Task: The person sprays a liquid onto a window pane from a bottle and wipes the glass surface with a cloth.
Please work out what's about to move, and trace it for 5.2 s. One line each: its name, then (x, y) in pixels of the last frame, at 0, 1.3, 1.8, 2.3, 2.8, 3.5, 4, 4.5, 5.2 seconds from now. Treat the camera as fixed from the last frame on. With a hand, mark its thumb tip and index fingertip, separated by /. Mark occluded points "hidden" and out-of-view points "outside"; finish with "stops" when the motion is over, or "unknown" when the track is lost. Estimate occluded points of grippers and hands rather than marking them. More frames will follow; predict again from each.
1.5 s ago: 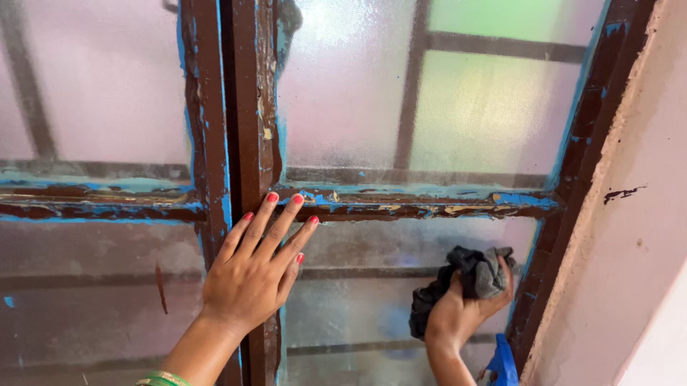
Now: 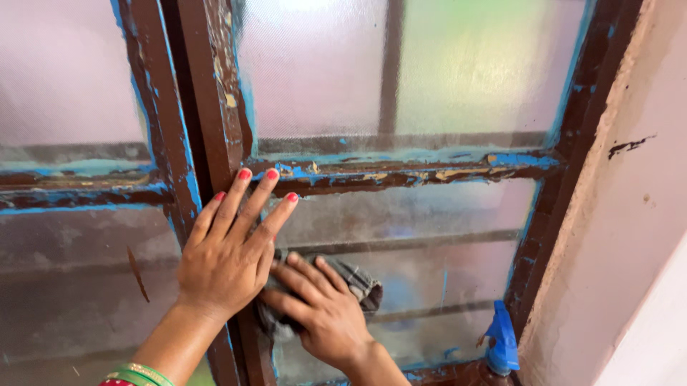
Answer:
dark grey cloth: (333, 287) (297, 157) (350, 103) (363, 43) (337, 9) (337, 45) (333, 23) outside (357, 46)
left hand: (266, 231)/(292, 191) (271, 234)/(262, 185) (284, 220)/(275, 172) (301, 114)/(285, 38) (315, 136)/(260, 26) (355, 71)/outside (348, 50)/outside (346, 33)/outside (360, 66)/outside
right hand: (308, 305)/(275, 277) (307, 170)/(274, 115) (357, 117)/(343, 45) (360, 55)/outside (310, 20)/outside outside outside outside (379, 9)/outside

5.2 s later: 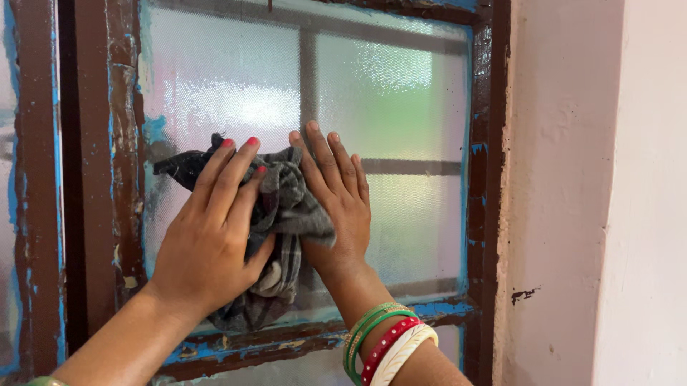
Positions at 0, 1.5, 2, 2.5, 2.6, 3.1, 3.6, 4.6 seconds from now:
dark grey cloth: (270, 220) (261, 164) (249, 158) (237, 155) (245, 177) (241, 176) (236, 160) (245, 181)
left hand: (275, 235)/(260, 173) (277, 176)/(261, 118) (279, 172)/(260, 112) (265, 171)/(256, 106) (272, 195)/(272, 132) (266, 185)/(258, 128) (255, 167)/(244, 105) (264, 197)/(268, 133)
right hand: (291, 190)/(296, 136) (310, 155)/(306, 107) (312, 158)/(304, 111) (315, 157)/(306, 113) (318, 157)/(307, 114) (320, 161)/(307, 117) (317, 159)/(306, 117) (323, 161)/(309, 120)

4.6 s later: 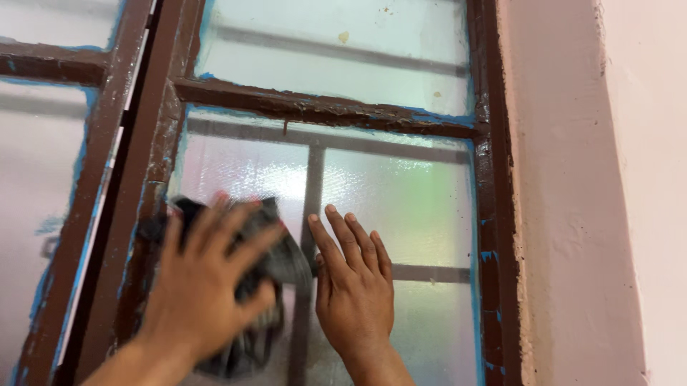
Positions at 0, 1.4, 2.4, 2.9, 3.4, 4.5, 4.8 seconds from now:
dark grey cloth: (249, 273) (271, 315) (278, 293) (260, 255) (256, 241) (283, 222) (294, 281)
left hand: (266, 290)/(277, 228) (285, 343)/(308, 283) (284, 300)/(295, 241) (276, 260)/(265, 205) (277, 254)/(276, 195) (216, 237)/(224, 196) (234, 268)/(222, 215)
right hand: (324, 258)/(314, 219) (325, 255)/(314, 213) (313, 256)/(313, 215) (324, 256)/(314, 213) (318, 259)/(317, 220) (274, 237)/(270, 176) (277, 311)/(283, 243)

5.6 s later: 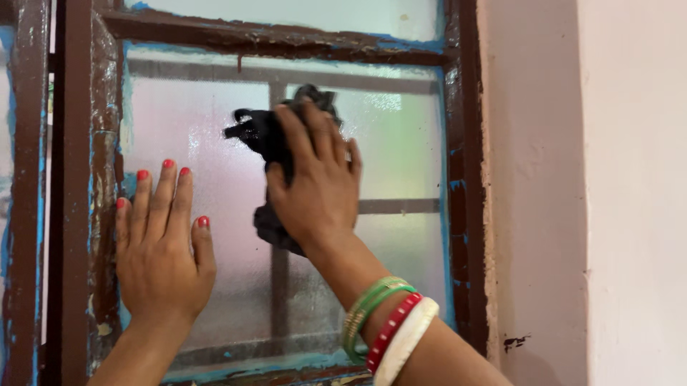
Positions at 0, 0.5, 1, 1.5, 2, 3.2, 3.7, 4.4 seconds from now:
dark grey cloth: (283, 161) (285, 171) (288, 183) (260, 224) (252, 243) (307, 273) (332, 191) (333, 234)
left hand: (197, 223)/(184, 175) (199, 222)/(187, 171) (198, 222)/(189, 172) (193, 222)/(186, 174) (199, 230)/(187, 175) (233, 238)/(211, 195) (239, 258)/(229, 213) (236, 264)/(227, 215)
right hand: (277, 168)/(281, 108) (281, 175)/(277, 120) (286, 190)/(275, 136) (267, 233)/(243, 164) (254, 259)/(212, 201) (300, 289)/(253, 252) (333, 187)/(338, 131) (338, 233)/(328, 177)

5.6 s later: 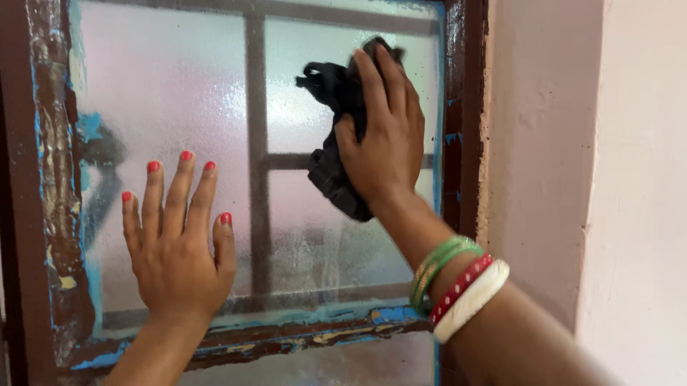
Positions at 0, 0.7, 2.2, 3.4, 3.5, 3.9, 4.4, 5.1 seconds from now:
dark grey cloth: (346, 123) (350, 139) (318, 269) outside outside outside outside (392, 307)
left hand: (221, 219)/(212, 170) (217, 218)/(209, 170) (220, 242)/(216, 190) outside outside outside outside (353, 366)/(343, 351)
right hand: (352, 119)/(359, 51) (353, 141)/(346, 74) (329, 279)/(306, 225) outside outside outside outside (407, 287)/(388, 233)

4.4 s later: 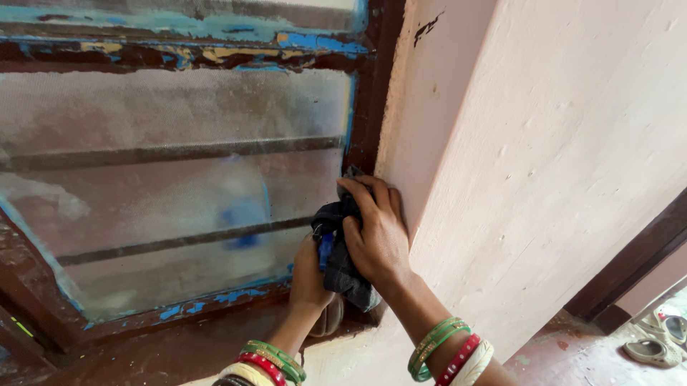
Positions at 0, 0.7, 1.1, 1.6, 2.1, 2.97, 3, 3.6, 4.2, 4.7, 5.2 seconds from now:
dark grey cloth: (343, 241) (294, 6) outside outside outside outside outside hidden hidden hidden hidden
amber spray bottle with blue nozzle: (325, 289) (215, 143) outside outside hidden hidden hidden hidden hidden hidden hidden
left hand: (341, 249)/(336, 234) (248, 72)/(236, 58) outside outside outside unknown
right hand: (353, 222)/(342, 181) outside outside outside unknown

